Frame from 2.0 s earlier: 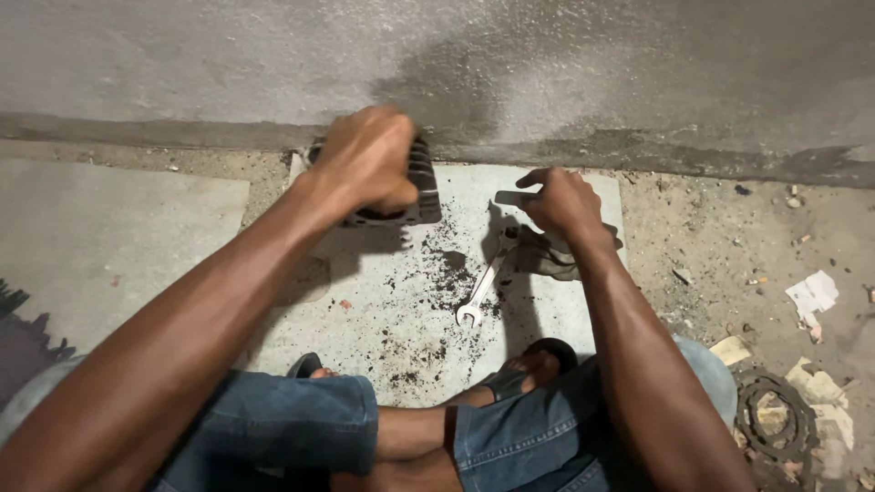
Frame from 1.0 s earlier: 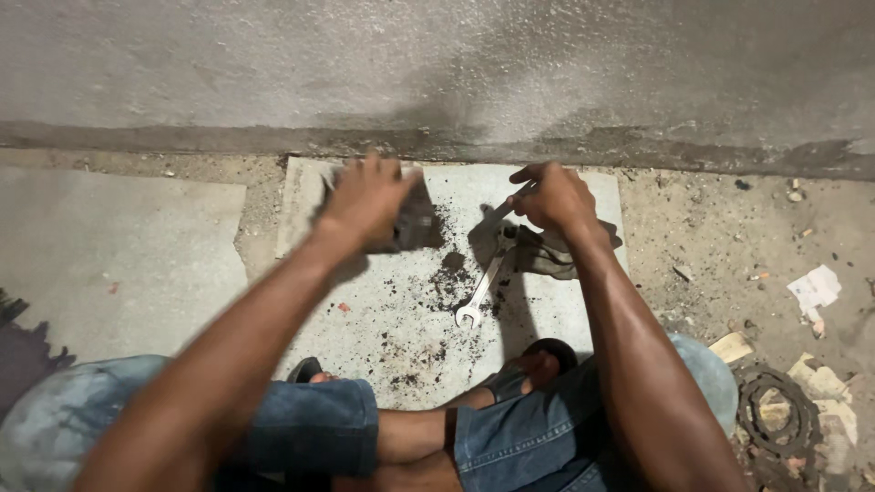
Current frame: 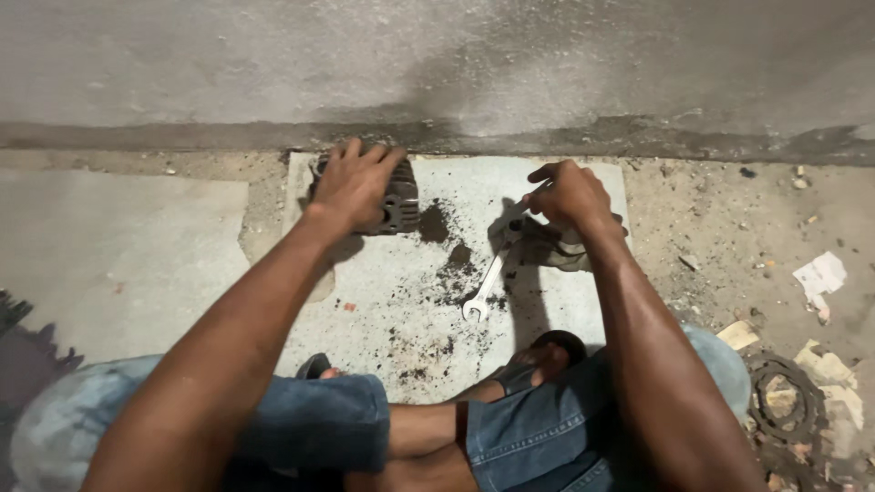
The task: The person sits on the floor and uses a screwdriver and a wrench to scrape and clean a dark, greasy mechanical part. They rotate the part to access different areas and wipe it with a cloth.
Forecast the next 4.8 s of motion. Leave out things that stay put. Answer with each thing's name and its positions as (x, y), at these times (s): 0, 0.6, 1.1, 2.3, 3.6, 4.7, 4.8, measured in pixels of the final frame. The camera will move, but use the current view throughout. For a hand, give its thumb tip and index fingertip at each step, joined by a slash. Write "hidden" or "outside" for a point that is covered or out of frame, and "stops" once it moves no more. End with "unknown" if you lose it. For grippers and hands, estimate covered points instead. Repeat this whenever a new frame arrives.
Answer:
dark finned engine cylinder block: (380, 200) (389, 183) (390, 196) (419, 257) stops
flat dark metal scraper blade: (517, 210) (516, 211) (508, 209) (467, 211) (504, 222) (512, 224) (512, 226)
left hand: (365, 212)/(398, 151) (366, 187)/(403, 124) (372, 184)/(396, 139) (407, 303)/(378, 243) (420, 291)/(414, 237) stops
right hand: (526, 206)/(530, 183) (522, 206)/(528, 186) (525, 201)/(532, 181) (476, 217)/(470, 205) (478, 227)/(483, 231) stops

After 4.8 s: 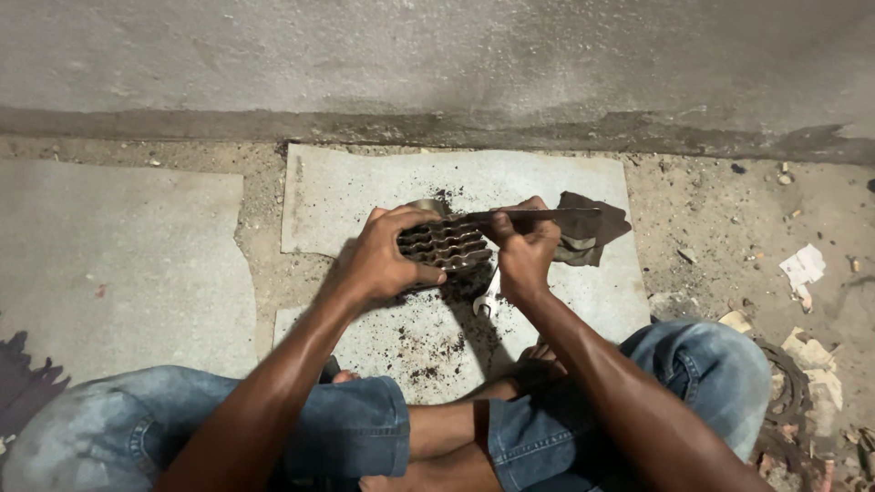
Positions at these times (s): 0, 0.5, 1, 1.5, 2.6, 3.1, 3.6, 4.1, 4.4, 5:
flat dark metal scraper blade: (530, 215) (508, 200) (508, 211) (480, 196) (460, 212) (415, 187) (507, 188) (473, 235) (486, 230) (491, 205)
right hand: (494, 213)/(496, 226) (492, 216)/(484, 215) (495, 225)/(479, 224) (488, 216)/(470, 215) (461, 224)/(447, 218) (454, 217)/(434, 198) (472, 214)/(474, 212) (471, 231)/(455, 226) (483, 232)/(460, 229) (479, 228)/(466, 219)

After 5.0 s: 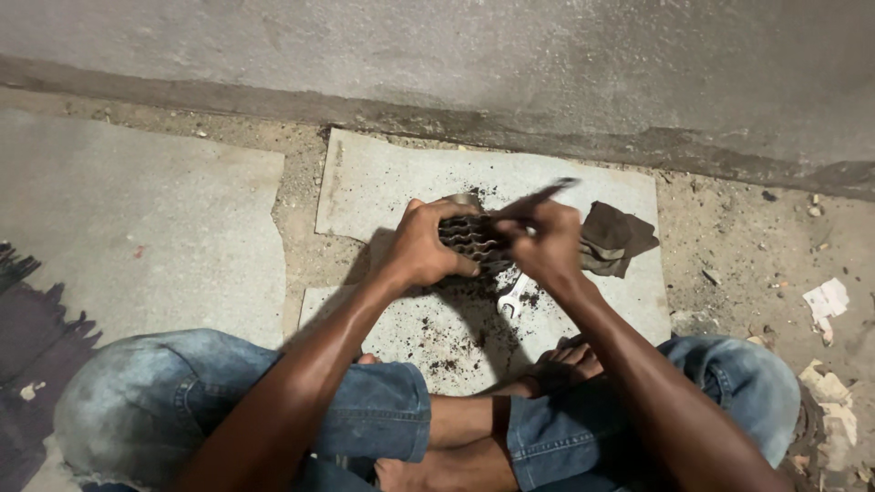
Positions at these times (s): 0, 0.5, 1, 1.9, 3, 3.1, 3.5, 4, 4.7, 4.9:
dark finned engine cylinder block: (470, 241) (465, 240) (464, 237) (487, 259) stops
flat dark metal scraper blade: (528, 204) (504, 240) (492, 233) (467, 220) (459, 217) (461, 212) (454, 210) (458, 210) (442, 197) (467, 215)
silver open-ended wrench: (515, 291) (515, 291) (515, 291) (527, 282) (562, 216) (553, 227) (486, 272) (497, 266) (591, 192) (594, 216)
left hand: (469, 272)/(475, 220) (471, 270)/(474, 219) (485, 270)/(479, 216) (481, 235)/(487, 225) (458, 223)/(474, 219) (456, 223)/(472, 215) (451, 220)/(467, 213) (457, 224)/(471, 213) (460, 211)/(460, 212) (470, 227)/(476, 222)
right hand: (513, 224)/(501, 215) (504, 239)/(494, 228) (497, 239)/(489, 223) (531, 273)/(547, 267) (561, 236)/(573, 208) (558, 243)/(552, 193) (517, 256)/(482, 220) (522, 254)/(500, 220) (594, 204)/(589, 170) (593, 225)/(593, 199)

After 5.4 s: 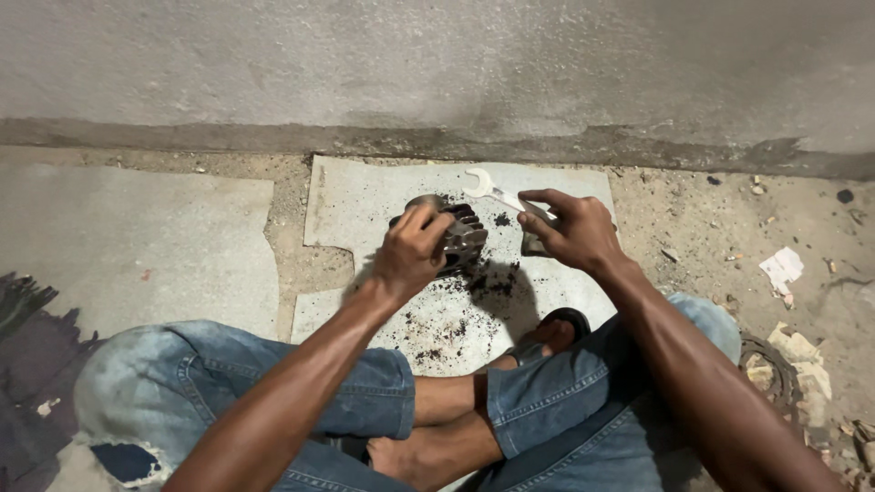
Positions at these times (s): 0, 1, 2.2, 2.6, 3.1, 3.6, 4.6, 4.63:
flat dark metal scraper blade: (429, 204) (442, 198) (436, 202) (430, 205) (432, 208) (425, 189) (445, 174) (444, 172)
silver open-ended wrench: (507, 200) (521, 172) (513, 188) (445, 216) (447, 197) (530, 176) (510, 175) (509, 174)
left hand: (440, 231)/(452, 219) (433, 212)/(442, 208) (430, 222)/(443, 212) (428, 222)/(437, 213) (428, 217)/(441, 212) (437, 204)/(434, 214) (437, 183)/(443, 180) (435, 183)/(443, 178)
right hand: (525, 218)/(525, 196) (536, 203)/(533, 174) (524, 210)/(524, 183) (482, 241)/(461, 218) (480, 222)/(464, 205) (540, 199)/(541, 176) (523, 200)/(525, 171) (522, 200)/(524, 171)

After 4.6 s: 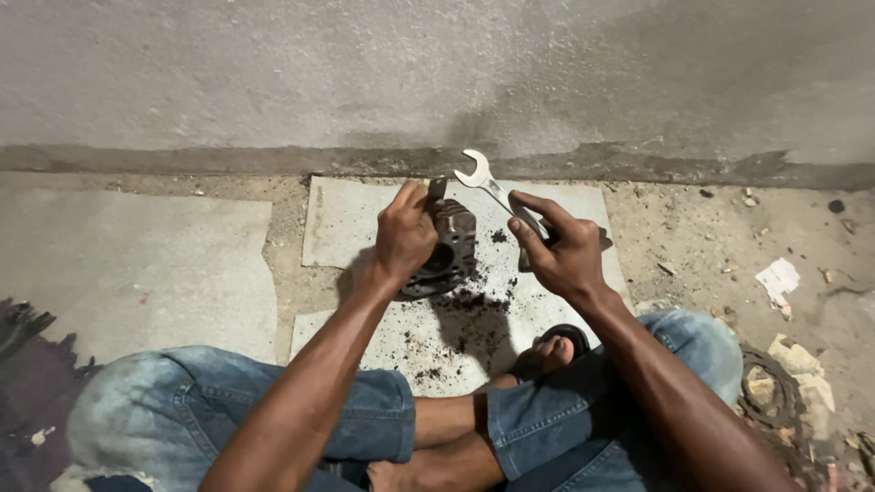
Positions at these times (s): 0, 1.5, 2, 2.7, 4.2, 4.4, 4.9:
flat dark metal scraper blade: (436, 193) (428, 157) (429, 155) (403, 135) (460, 213) (460, 215) (462, 221)
silver open-ended wrench: (500, 197) (457, 132) (448, 128) (506, 162) (514, 178) stops
left hand: (427, 204)/(436, 199) (416, 174)/(422, 172) (423, 171)/(426, 173) (407, 155)/(401, 149) (460, 228)/(459, 226) stops
right hand: (514, 222)/(516, 193) (480, 153)/(474, 131) (474, 147)/(466, 130) (513, 184)/(515, 162) (523, 198)/(524, 179) stops

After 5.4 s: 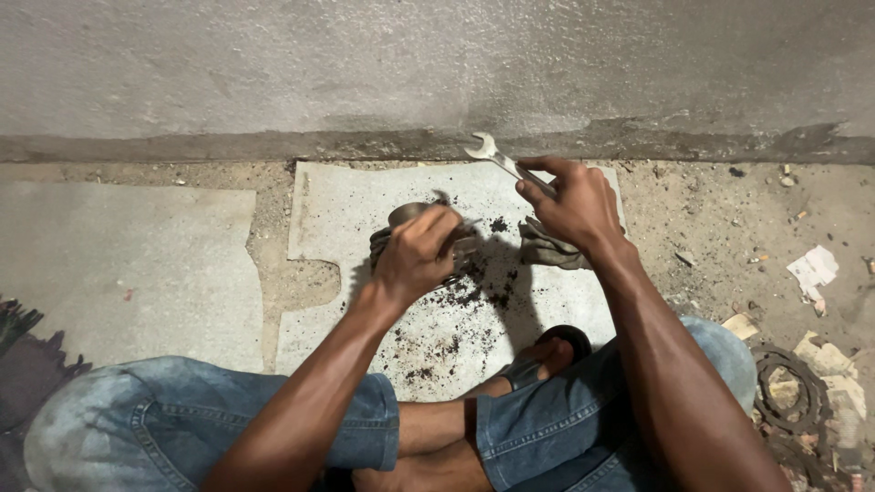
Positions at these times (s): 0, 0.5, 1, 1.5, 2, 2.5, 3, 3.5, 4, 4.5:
flat dark metal scraper blade: (457, 228) (449, 164) (448, 166) (431, 154) (442, 160) (445, 158) (457, 175) (446, 165) stops
silver open-ended wrench: (513, 168) (498, 139) (474, 144) (527, 112) (528, 139) (522, 147) (519, 149) (517, 145) (526, 127) (479, 161)
left hand: (456, 225)/(457, 228) (448, 184)/(448, 178) (430, 181)/(445, 176) (440, 174)/(435, 180) (446, 175)/(446, 177) (449, 173)/(446, 173) (459, 186)/(453, 184) (450, 175)/(444, 173) (449, 176)/(447, 178) (448, 183)/(453, 181)
right hand: (519, 189)/(521, 166) (516, 174)/(516, 137) (504, 179)/(496, 152) (536, 161)/(544, 123) (537, 170)/(539, 144) (529, 175)/(533, 149) (526, 177)/(531, 152) (526, 174)/(533, 146) (529, 162)/(535, 131) (500, 194)/(494, 165)

